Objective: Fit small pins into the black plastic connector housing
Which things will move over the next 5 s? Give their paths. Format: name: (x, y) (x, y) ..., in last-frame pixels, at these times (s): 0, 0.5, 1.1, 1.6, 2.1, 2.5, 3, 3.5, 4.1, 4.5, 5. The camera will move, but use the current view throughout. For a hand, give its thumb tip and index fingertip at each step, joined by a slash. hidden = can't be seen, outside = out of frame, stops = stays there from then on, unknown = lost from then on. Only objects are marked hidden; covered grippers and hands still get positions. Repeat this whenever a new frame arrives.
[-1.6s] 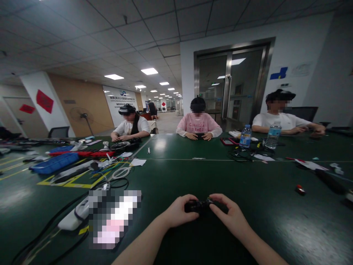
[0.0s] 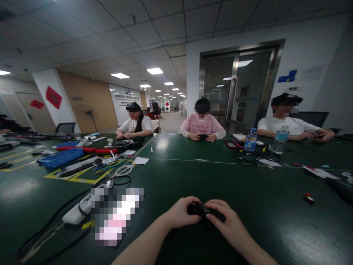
small black plug with metal pins: (215, 213) (213, 216) (214, 217) (213, 216) (217, 217) (218, 217) (218, 218) (217, 220) stops
right hand: (209, 215)/(204, 206) (208, 220)/(202, 209) (210, 224)/(205, 204) (210, 223)/(203, 205) (215, 223)/(208, 206) (215, 223)/(208, 208) (215, 223)/(209, 211) (212, 225)/(207, 213) (211, 225)/(206, 216) stops

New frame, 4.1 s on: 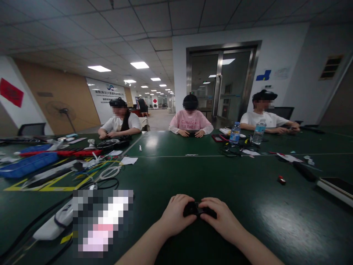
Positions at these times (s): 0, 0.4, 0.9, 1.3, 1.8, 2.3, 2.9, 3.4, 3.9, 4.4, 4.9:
small black plug with metal pins: (208, 211) (208, 211) (208, 212) (208, 211) (216, 204) (228, 196) (230, 195) (220, 201) (212, 208) (208, 212) (210, 208)
right hand: (203, 216)/(198, 208) (203, 216)/(198, 208) (203, 216)/(198, 208) (202, 215)/(197, 206) (210, 205)/(205, 197) (222, 196)/(218, 186) (223, 195)/(220, 186) (214, 202)/(211, 195) (206, 210)/(201, 203) (203, 217)/(197, 208) (204, 212)/(199, 199)

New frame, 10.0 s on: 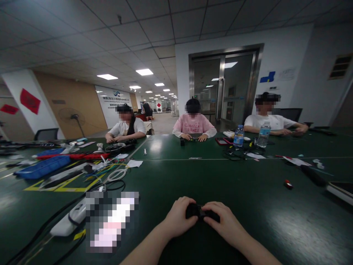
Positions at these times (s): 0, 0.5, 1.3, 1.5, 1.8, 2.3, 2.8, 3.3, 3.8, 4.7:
small black plug with metal pins: (211, 214) (210, 214) (210, 214) (211, 215) (211, 214) (218, 206) (232, 196) (234, 196) (228, 198) (214, 210)
right hand: (206, 218)/(201, 211) (206, 219)/(201, 209) (206, 218)/(201, 211) (207, 218)/(201, 211) (206, 217)/(201, 210) (213, 207)/(209, 200) (227, 195)/(224, 188) (230, 194)/(226, 186) (224, 198)/(221, 189) (208, 214)/(204, 206)

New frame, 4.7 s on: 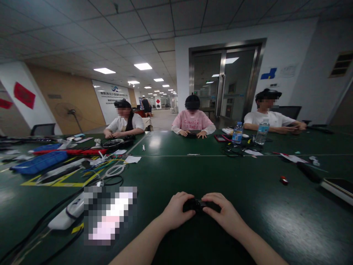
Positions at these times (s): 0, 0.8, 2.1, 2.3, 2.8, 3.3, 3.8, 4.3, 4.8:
right hand: (205, 209)/(201, 201) (203, 216)/(198, 207) (204, 210)/(200, 206) (204, 210)/(199, 200) (204, 210)/(199, 202) (203, 214)/(198, 205) stops

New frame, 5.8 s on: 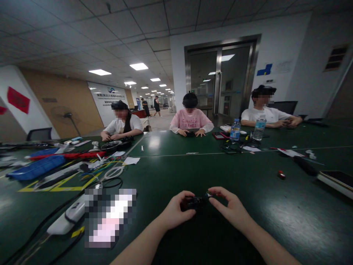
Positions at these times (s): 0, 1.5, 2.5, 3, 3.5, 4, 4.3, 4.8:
small black plug with metal pins: (216, 198) (225, 189) (208, 206) (208, 209) (210, 203) stops
left hand: (194, 214)/(195, 197) (194, 213)/(195, 197) (195, 214)/(195, 198) (196, 216)/(196, 199) (193, 209)/(193, 192) (193, 209)/(193, 193) (193, 208)/(192, 191) (192, 207)/(195, 199)
right hand: (211, 199)/(207, 192) (222, 189)/(218, 182) (202, 209)/(198, 202) (204, 216)/(197, 207) (205, 206)/(199, 196) (205, 205)/(203, 204) (204, 205)/(199, 202) (204, 205)/(197, 201)

